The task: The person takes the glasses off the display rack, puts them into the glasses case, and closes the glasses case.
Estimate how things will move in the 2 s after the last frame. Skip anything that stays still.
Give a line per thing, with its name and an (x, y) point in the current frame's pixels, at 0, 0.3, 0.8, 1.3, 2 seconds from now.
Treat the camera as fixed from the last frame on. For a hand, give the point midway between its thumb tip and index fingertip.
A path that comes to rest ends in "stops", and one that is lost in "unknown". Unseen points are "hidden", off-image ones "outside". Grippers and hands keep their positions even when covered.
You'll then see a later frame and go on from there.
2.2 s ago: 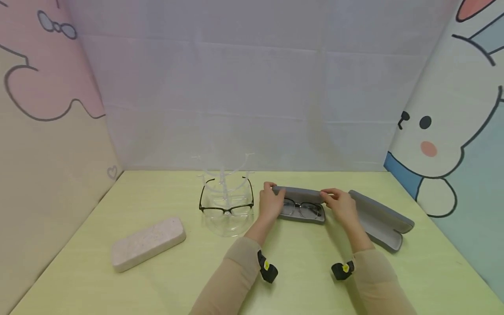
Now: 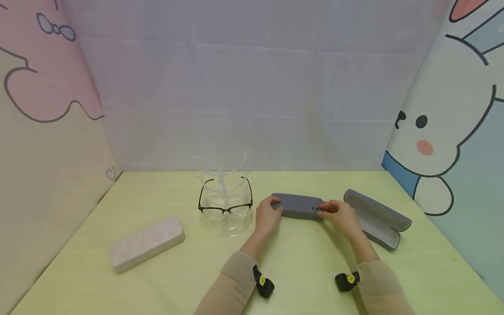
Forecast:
left hand: (280, 204) (280, 204) (278, 204) (269, 205) (237, 206)
right hand: (316, 210) (317, 210) (316, 208) (305, 202) (277, 202)

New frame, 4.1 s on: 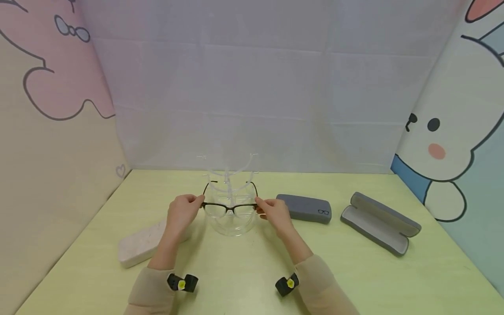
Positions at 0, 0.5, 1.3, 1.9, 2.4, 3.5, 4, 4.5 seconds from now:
black half-rim glasses: (230, 208) (232, 210) (236, 208) (245, 209) (257, 196) (273, 186) stops
left hand: (201, 201) (201, 205) (203, 204) (205, 207) (220, 190) (236, 172) stops
right hand: (254, 202) (258, 202) (264, 199) (276, 193) (290, 184) (305, 173) (305, 174) (303, 177)

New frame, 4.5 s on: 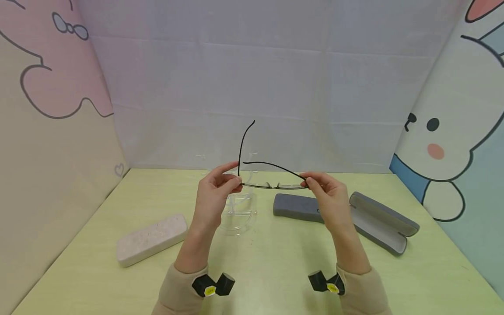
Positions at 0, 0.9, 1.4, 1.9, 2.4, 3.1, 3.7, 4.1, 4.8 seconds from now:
black half-rim glasses: (273, 186) (272, 186) (275, 186) (277, 186) (278, 184) (292, 190) (317, 201) (330, 211) (346, 222)
left hand: (238, 171) (238, 172) (243, 177) (247, 180) (245, 177) (260, 181) (287, 189) (300, 195) (317, 205)
right hand: (303, 177) (300, 182) (302, 180) (305, 180) (308, 182) (324, 188) (347, 203) (355, 215) (375, 227)

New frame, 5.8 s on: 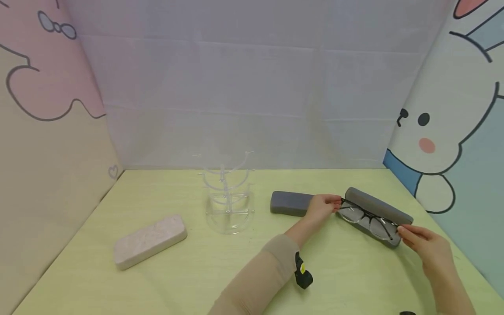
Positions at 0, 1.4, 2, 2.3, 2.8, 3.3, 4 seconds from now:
gray glasses case: (374, 218) (374, 217) (369, 216) (367, 217) (362, 218) stops
left hand: (338, 203) (344, 200) (347, 192) (342, 191) (341, 193) (340, 199) (338, 210)
right hand: (397, 228) (397, 225) (404, 216) (400, 215) (394, 218) (393, 220) (389, 228)

